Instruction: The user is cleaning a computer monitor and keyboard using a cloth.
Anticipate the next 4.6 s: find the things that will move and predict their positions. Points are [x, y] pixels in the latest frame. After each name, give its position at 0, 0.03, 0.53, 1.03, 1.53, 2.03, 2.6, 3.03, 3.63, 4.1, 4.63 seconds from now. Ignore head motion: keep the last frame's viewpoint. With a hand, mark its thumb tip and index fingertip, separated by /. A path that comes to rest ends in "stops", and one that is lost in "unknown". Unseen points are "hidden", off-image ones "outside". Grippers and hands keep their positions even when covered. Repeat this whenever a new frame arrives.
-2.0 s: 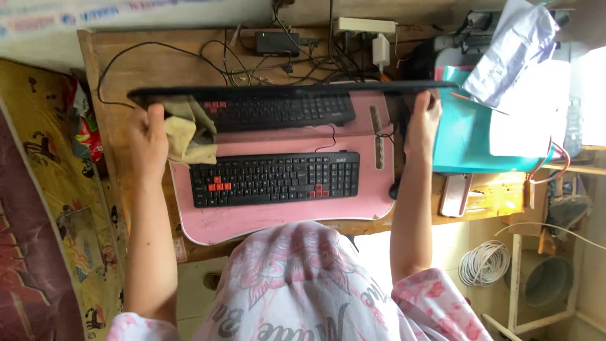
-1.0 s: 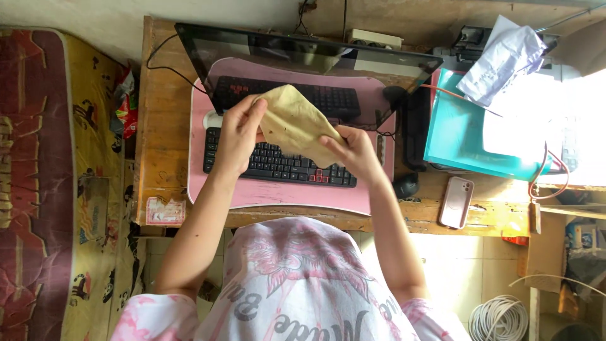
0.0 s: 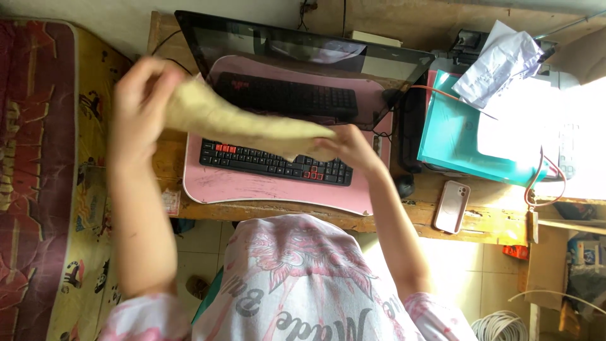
yellow cleaning cloth: [244, 125] [237, 128] [106, 177] [47, 158] [125, 240] [202, 240] [216, 181] [274, 143] [292, 125] [284, 118] [283, 110]
left hand: [176, 74]/[179, 74] [166, 89]/[169, 86] [23, 203]/[12, 198] outside [72, 296]/[73, 297] [131, 266]/[134, 266] [173, 213]/[174, 167] [245, 154]/[256, 135] [243, 92]/[250, 83] [230, 89]/[232, 93] [223, 85]/[218, 78]
right hand: [315, 143]/[316, 140] [310, 141]/[310, 136] [171, 119]/[169, 107] unknown

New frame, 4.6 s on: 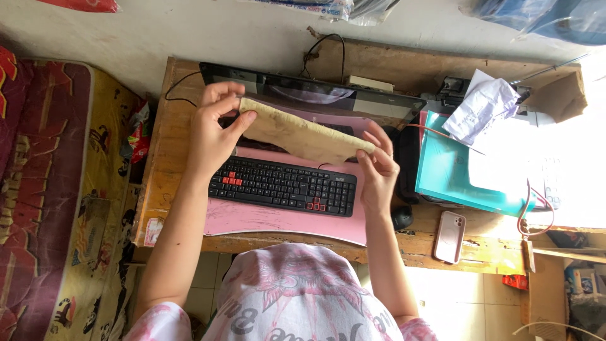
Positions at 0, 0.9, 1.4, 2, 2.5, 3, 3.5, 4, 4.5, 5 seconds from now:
yellow cleaning cloth: [303, 135] [323, 153] [317, 146] [316, 162] [248, 160] [188, 224] [190, 229] [175, 195] [362, 177] [350, 176]
black keyboard with red keys: [281, 186] [281, 186] [281, 186] [281, 186] [281, 186] [282, 198] [271, 201] [286, 196] [284, 186] [277, 194]
left hand: [255, 114]/[251, 108] [315, 149]/[316, 129] [307, 143]/[310, 135] [299, 155]/[307, 149] [231, 155]/[236, 145] [166, 212]/[168, 201] [171, 218]/[173, 206] [159, 194]/[158, 184] [367, 186]/[378, 177] [336, 185]/[343, 175]
right hand: [359, 152]/[360, 143] [327, 181]/[334, 149] [316, 168]/[320, 143] [332, 157]/[330, 155] [364, 178]/[370, 177] [372, 190]/[352, 189] [357, 194]/[335, 194] [371, 190]/[349, 190] [368, 193]/[364, 184] [367, 188]/[348, 190]

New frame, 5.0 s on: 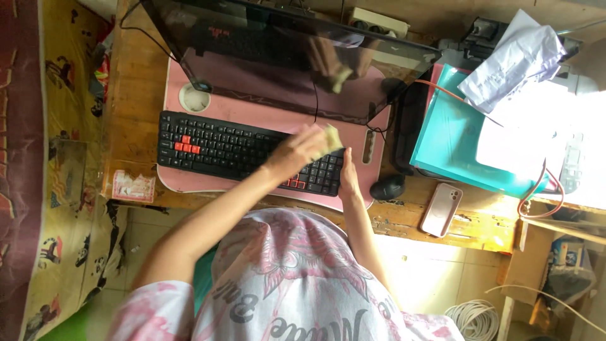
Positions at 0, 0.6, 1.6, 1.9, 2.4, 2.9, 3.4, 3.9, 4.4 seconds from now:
black computer monitor: [289, 59] [289, 59] [289, 59] [289, 59] [289, 59] [289, 59] [289, 59] [260, 39] [252, 87]
yellow cleaning cloth: [327, 140] [82, 121] [285, 143] [267, 141] [195, 140] [172, 133] [248, 159] [247, 139] hidden
black keyboard with red keys: [252, 153] [262, 164] [260, 167] [260, 168] [262, 171] [269, 162] [269, 156] [269, 156] hidden
left hand: [314, 147]/[324, 136] [138, 128]/[133, 112] [303, 155]/[306, 146] [274, 149]/[278, 147] [194, 137]/[196, 134] [167, 135]/[163, 124] [225, 140]/[219, 132] outside [102, 92]/[120, 87]
right hand: [351, 148]/[333, 148] [358, 147]/[339, 148] [351, 154]/[333, 156] [350, 154]/[331, 157] [351, 151]/[334, 154] [355, 156]/[345, 155] [358, 143]/[356, 145] [415, 17]/[408, 25] [353, 131]/[346, 130]

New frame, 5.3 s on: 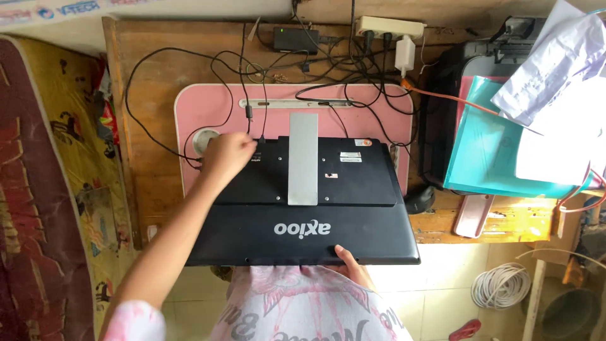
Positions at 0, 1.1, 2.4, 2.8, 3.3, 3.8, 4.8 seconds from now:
black power cable with ferrite bead: [243, 87] [243, 87] [243, 87] [243, 87] [243, 87] [243, 87] [201, 80]
thin black USB cable: [266, 99] [266, 99] [248, 62] [229, 70] [228, 68] [230, 77] [236, 66]
left hand: [248, 143]/[245, 145] [261, 117]/[265, 122] [256, 63]/[256, 63] [227, 56]/[232, 56] [219, 52]/[225, 55] [225, 102]/[231, 89] [195, 62]/[199, 61]

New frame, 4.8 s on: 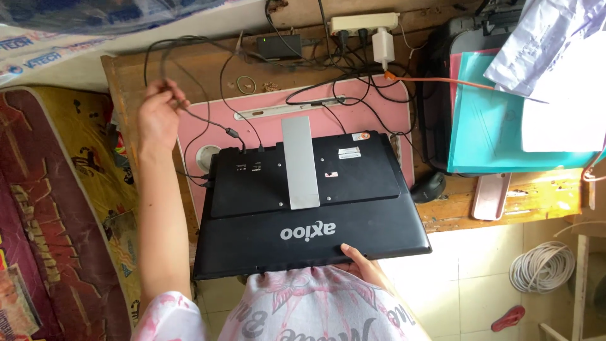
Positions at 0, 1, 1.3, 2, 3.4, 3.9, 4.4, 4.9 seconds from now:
thin black USB cable: [223, 95] [223, 95] [223, 95] [223, 95] [223, 95] [223, 95] [230, 101] [236, 105]
left hand: [178, 91]/[182, 89] [317, 108]/[326, 104] [315, 111]/[321, 110] [304, 91]/[312, 78] [311, 89]/[311, 89] [311, 78]/[302, 82] [306, 86]/[308, 82] [260, 132]/[261, 137]
right hand: [344, 245]/[340, 247] [349, 247]/[346, 249] [348, 255]/[345, 259] [343, 267]/[342, 257] [335, 309]/[336, 312] [342, 263]/[345, 270] [349, 255]/[349, 261] [349, 247]/[339, 253]

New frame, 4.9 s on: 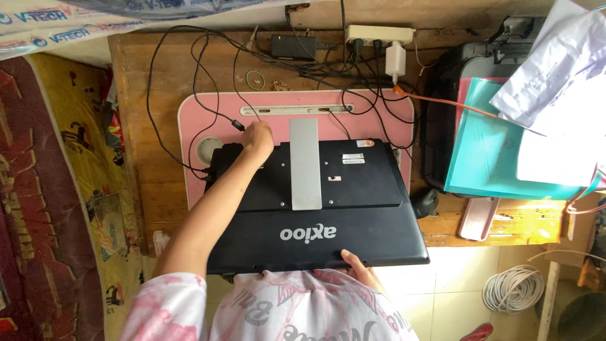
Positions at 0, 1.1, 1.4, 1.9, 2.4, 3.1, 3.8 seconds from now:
black computer monitor: [308, 207] [304, 201] [301, 196] [307, 195] [310, 188] [320, 126] [325, 169]
black keyboard with red keys: hidden hidden hidden hidden hidden [317, 217] [338, 271]
thin black USB cable: [244, 99] [245, 62] [245, 62] [245, 62] [245, 62] hidden hidden
left hand: [266, 129]/[266, 134] [335, 105]/[334, 105] [331, 115]/[329, 117] [360, 119]/[365, 117] [293, 241]/[301, 195] [317, 106]/[289, 92] [323, 242]/[330, 210]
right hand: [346, 252]/[335, 257] [336, 253]/[331, 254] [343, 234]/[326, 241] [349, 232]/[333, 238] [360, 205]/[340, 209] [354, 148]/[358, 153] [375, 202]/[378, 202]

